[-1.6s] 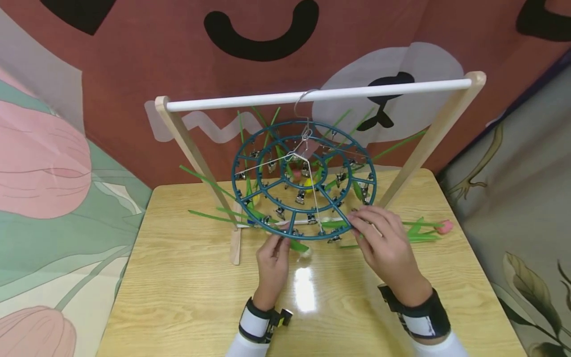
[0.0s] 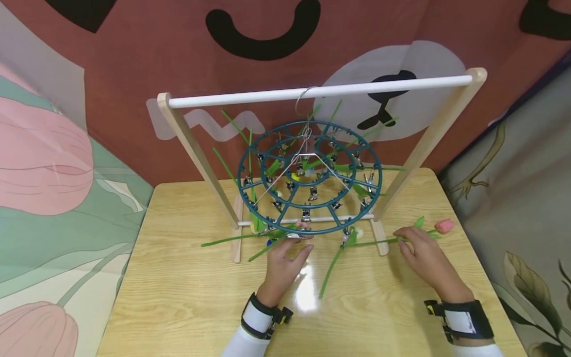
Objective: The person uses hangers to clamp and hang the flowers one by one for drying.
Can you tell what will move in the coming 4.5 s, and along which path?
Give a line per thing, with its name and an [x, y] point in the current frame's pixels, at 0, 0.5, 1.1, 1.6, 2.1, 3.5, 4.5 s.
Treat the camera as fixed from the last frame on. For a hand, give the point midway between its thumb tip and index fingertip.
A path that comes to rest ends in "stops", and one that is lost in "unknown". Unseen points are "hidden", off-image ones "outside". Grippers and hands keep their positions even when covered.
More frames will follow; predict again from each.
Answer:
pink tulip with green stem: [413, 236] [413, 235] [413, 234] [415, 238] [405, 249] [347, 254] [328, 257]
left hand: [314, 243] [314, 244] [328, 275] [352, 268] [356, 259] [313, 256] [342, 261]
right hand: [400, 239] [401, 238] [394, 240] [398, 244] [390, 254] [371, 266] [372, 245]

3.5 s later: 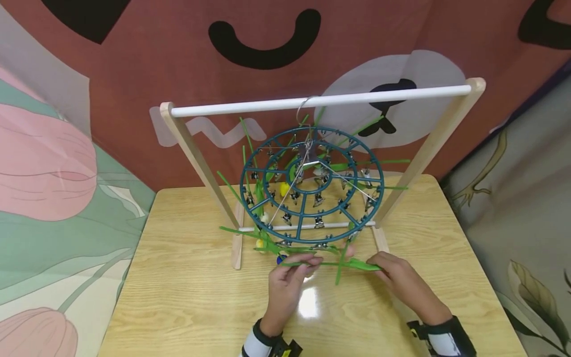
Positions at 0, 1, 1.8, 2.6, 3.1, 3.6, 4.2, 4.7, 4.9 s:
round teal clip hanger: [312, 185] [312, 185] [312, 186] [304, 190] stops
pink tulip with green stem: [350, 265] [330, 268] [332, 273] [330, 267] [328, 262] [329, 256] stops
left hand: [312, 262] [341, 266] [357, 278] [360, 271] [351, 261] [342, 247] [344, 251] [346, 254] [347, 255]
right hand: [370, 271] [371, 251] [372, 201] [362, 235] [356, 244] [355, 250] [352, 253] [351, 245] [354, 240]

